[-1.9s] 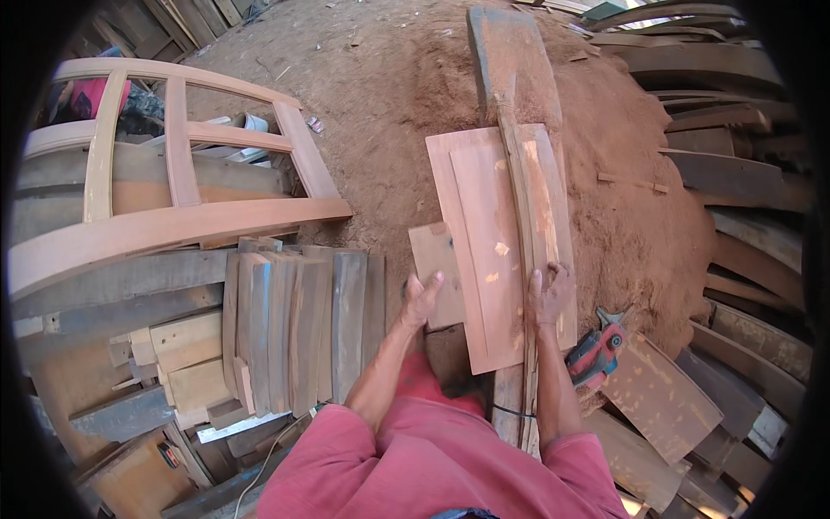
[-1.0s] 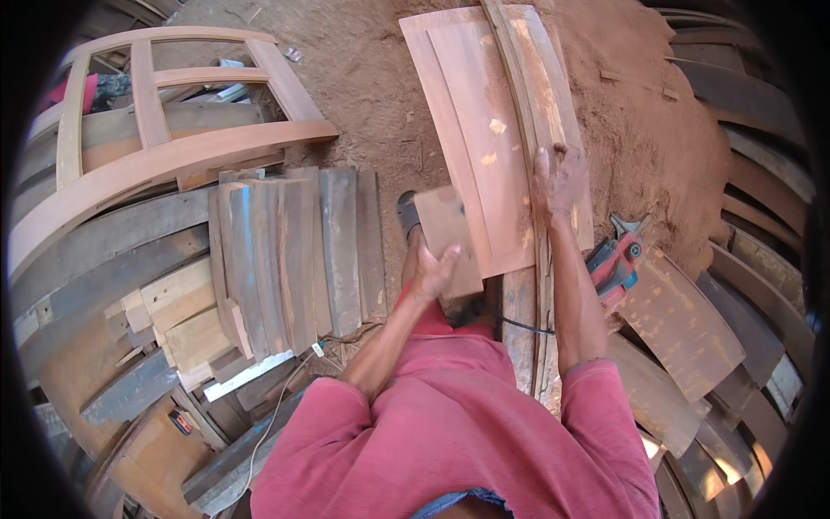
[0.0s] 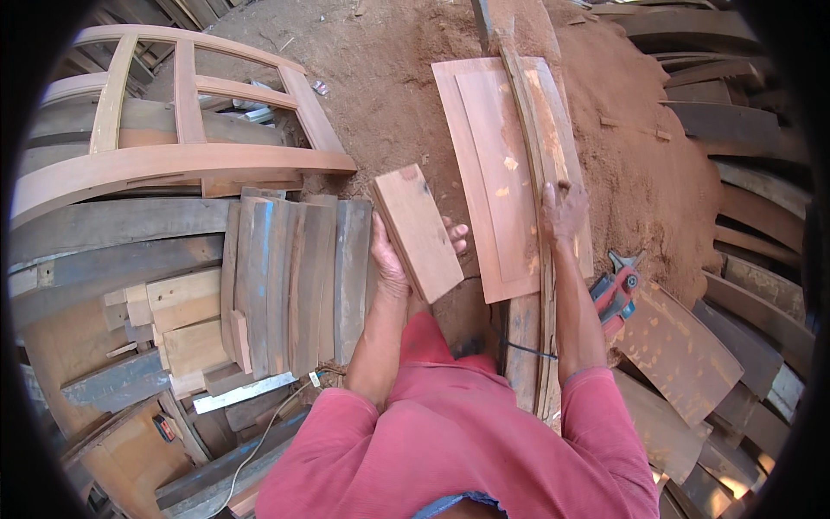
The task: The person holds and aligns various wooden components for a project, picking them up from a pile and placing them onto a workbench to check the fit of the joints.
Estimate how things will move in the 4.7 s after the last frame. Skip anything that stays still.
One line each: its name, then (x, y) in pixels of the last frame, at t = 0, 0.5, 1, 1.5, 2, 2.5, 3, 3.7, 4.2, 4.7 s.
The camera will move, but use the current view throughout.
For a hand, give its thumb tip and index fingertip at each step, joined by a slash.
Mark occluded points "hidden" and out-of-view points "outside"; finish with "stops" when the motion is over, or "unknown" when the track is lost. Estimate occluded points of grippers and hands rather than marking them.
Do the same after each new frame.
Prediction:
small grooved wooden block: (418, 234) (452, 260) (445, 227) (415, 112) (437, 224) (456, 299) (432, 197) (447, 329) (494, 324) (451, 261)
left hand: (372, 216)/(430, 201) (456, 257)/(446, 237) (452, 212)/(445, 207) (417, 87)/(416, 94) (448, 207)/(435, 199) (461, 293)/(450, 278) (442, 179)/(433, 177) (449, 332)/(444, 316) (505, 329)/(499, 306) (470, 262)/(472, 246)
right hand: (547, 185)/(563, 183) (544, 187)/(561, 186) (543, 194)/(559, 190) (546, 202)/(562, 199) (538, 193)/(555, 190) (536, 185)/(555, 185) (535, 186)/(555, 185) (565, 218)/(580, 211) (548, 359)/(562, 352) (522, 382)/(554, 373)

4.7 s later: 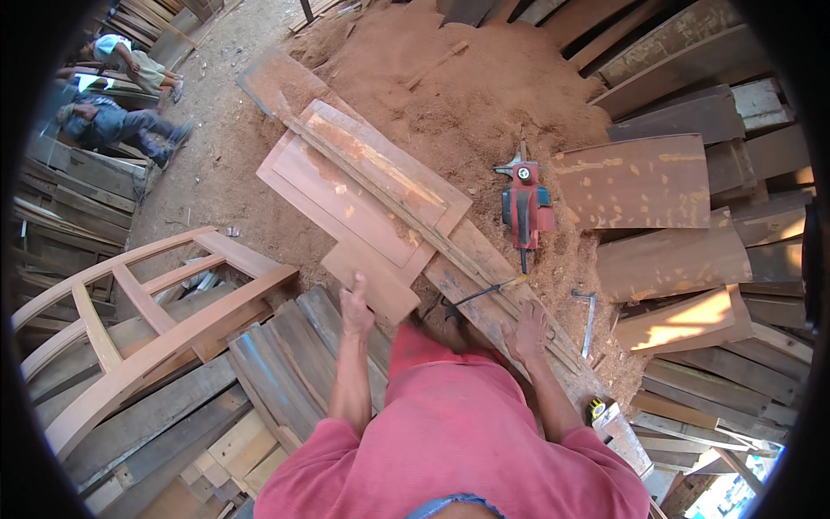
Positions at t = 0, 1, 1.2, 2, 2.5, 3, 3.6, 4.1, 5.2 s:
small grooved wooden block: (371, 280) (402, 326) (399, 341) (366, 317) (397, 278) (500, 161) (461, 143) stops
raised wooden panel with filler spots: (363, 192) (363, 192) (363, 192) (363, 192) (363, 192) (366, 185) (363, 194) (364, 194) (338, 268)
long thin wooden strip: (421, 231) (421, 231) (421, 231) (421, 231) (421, 231) (421, 231) (432, 243) (434, 241) (407, 200)
left hand: (362, 273)/(364, 260) (381, 322)/(383, 314) (378, 337)/(380, 331) (350, 310)/(345, 305) (377, 270)/(372, 261) (361, 237)/(354, 241) (343, 224)/(346, 222) (342, 221)/(344, 216) (311, 299)/(314, 290)
right hand: (503, 324)/(525, 297) (485, 263)/(494, 233) (456, 236)/(466, 198) (435, 252)/(443, 216) (420, 280)/(428, 259) (498, 164)/(506, 168) (498, 340)/(531, 306) (491, 344)/(530, 309) (474, 270)/(482, 246)

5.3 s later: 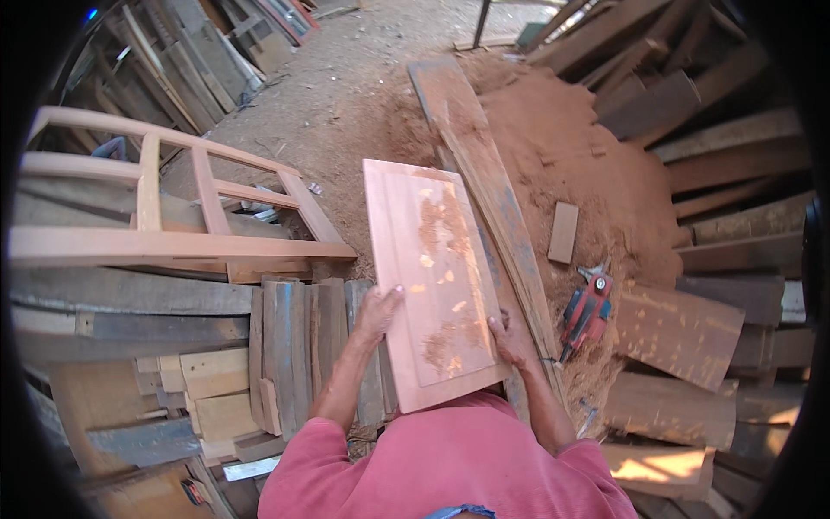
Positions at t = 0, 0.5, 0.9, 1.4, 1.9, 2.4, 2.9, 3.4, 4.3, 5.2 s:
raised wooden panel with filler spots: (434, 279) (469, 261) (482, 245) (494, 223) (474, 249) (462, 280) (465, 280) (453, 292) (465, 274) (456, 271)
left hand: (400, 290)/(403, 283) (460, 314)/(455, 265) (520, 354)/(462, 249) unknown
right hand: (498, 319)/(502, 313) (498, 313)/(479, 318) (499, 295)/(487, 310) (511, 278)/(498, 294) (501, 300)/(476, 307) (489, 324)/(465, 328) (490, 321)/(467, 326) (510, 323)/(503, 330) (535, 291)/(543, 286) (559, 260)/(562, 264)

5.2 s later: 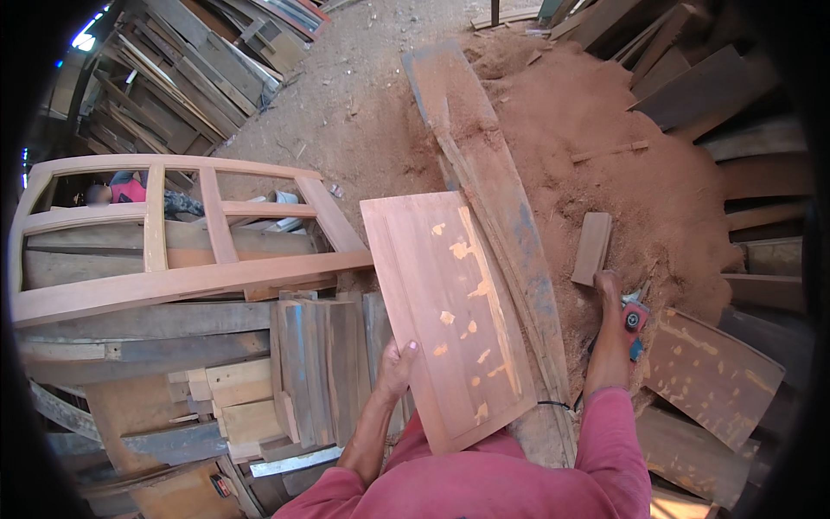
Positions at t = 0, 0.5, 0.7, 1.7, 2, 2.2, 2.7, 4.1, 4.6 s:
small grooved wooden block: (591, 248) (606, 240) (638, 297) (519, 440) (539, 462) (519, 444) (560, 445) (555, 461) (555, 479)
raised wooden panel with filler spots: (449, 318) (472, 319) (486, 312) (483, 268) (495, 309) (496, 296) (483, 322) (519, 439) (529, 478)
left hand: (416, 341)/(420, 327) (451, 350)/(446, 310) (473, 332)/(462, 289) (485, 284)/(469, 228) (462, 254)/(437, 187) (438, 202)/(417, 151) (425, 227)/(422, 194) (534, 385)/(578, 271) (560, 450)/(645, 374)
right hand: (597, 276)/(601, 279) (606, 263)/(603, 266) (623, 341)/(623, 312) (559, 470)/(555, 359) (528, 455)/(585, 409) (514, 442)/(555, 409) (551, 445)/(571, 412) (538, 464)/(569, 451) (535, 476)/(573, 462)

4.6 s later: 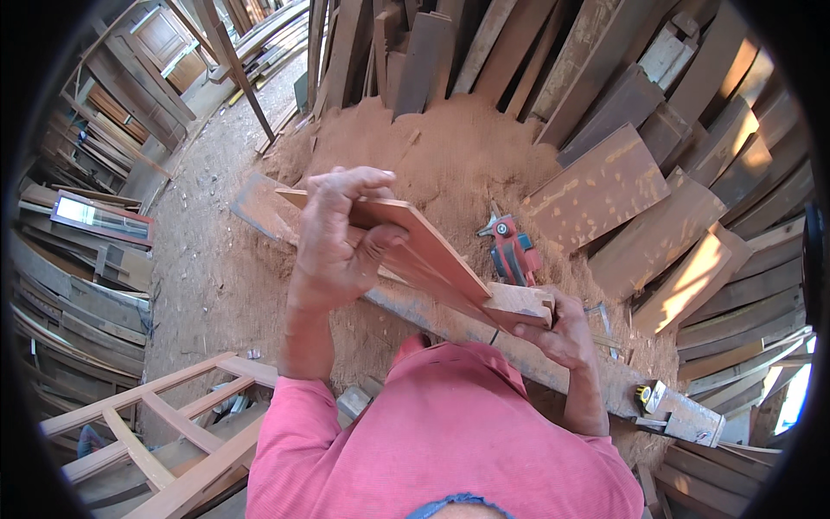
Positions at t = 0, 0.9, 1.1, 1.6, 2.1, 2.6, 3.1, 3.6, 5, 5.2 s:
small grooved wooden block: (517, 309) (474, 247) (483, 307) (534, 330) (508, 303) (443, 238) (527, 324) (519, 343) (520, 350) (519, 339)
raised wooden panel with filler spots: (421, 259) (412, 252) (397, 249) (398, 251) (398, 241) (400, 246) (399, 244) (406, 279) (435, 273) (435, 272)
left hand: (407, 232)/(381, 179) (405, 199)/(392, 160) (353, 189)/(335, 164) (314, 182)/(304, 166) (348, 178)/(336, 148) (381, 179)/(363, 138) (324, 172)/(314, 151) (364, 248)/(345, 205) (455, 261)/(441, 206) (451, 255)/(439, 199)
right hand: (516, 329)/(524, 299) (480, 255)/(499, 201) (492, 304)/(504, 273) (527, 341)/(536, 324) (502, 314)/(516, 290) (460, 244)/(487, 207) (524, 335)/(533, 316) (511, 347)/(520, 325) (512, 324)/(534, 282) (508, 314)/(531, 265)

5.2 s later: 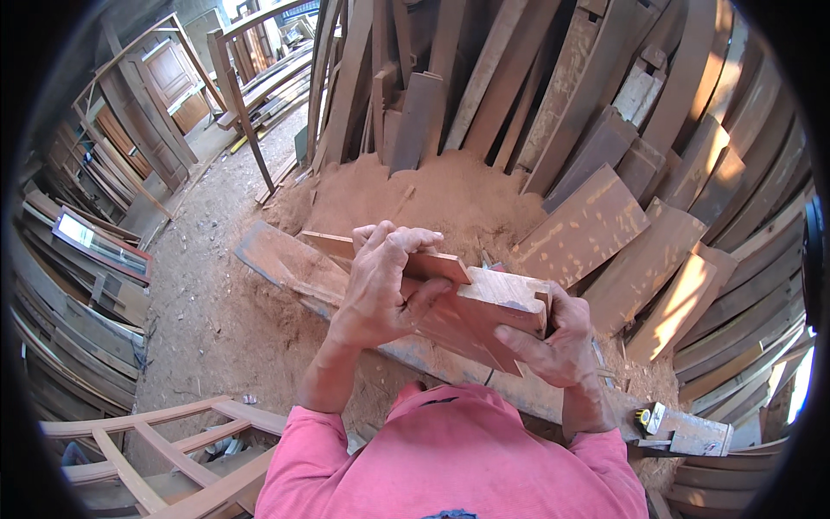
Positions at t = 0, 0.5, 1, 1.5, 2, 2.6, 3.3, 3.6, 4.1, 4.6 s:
small grooved wooden block: (502, 309) (552, 315) (547, 396) (547, 398) (529, 389) (494, 371) (494, 371) (494, 371) (494, 371) hidden
raised wooden panel with filler spots: (434, 296) (433, 299) (390, 308) (366, 314) (368, 317) (354, 328) (319, 382) (329, 408) (372, 416) (381, 405)
left hand: (447, 283)/(436, 236) (413, 262)/(395, 227) (321, 246)/(315, 227) (280, 275)/(297, 241) (274, 270)/(294, 242) (261, 326)/(263, 277) (314, 406)/(306, 395) (306, 432)/(297, 420) (337, 443)/(331, 430) (345, 432)/(342, 418)
right hand: (498, 331)/(515, 290) (551, 319)/(564, 285) (543, 390)/(549, 378) (543, 389)/(555, 370) (487, 371)/(488, 378) (455, 355)/(446, 370) (441, 366)/(445, 368) (533, 357)/(544, 341) (543, 406)/(551, 368) (518, 337)/(520, 326)

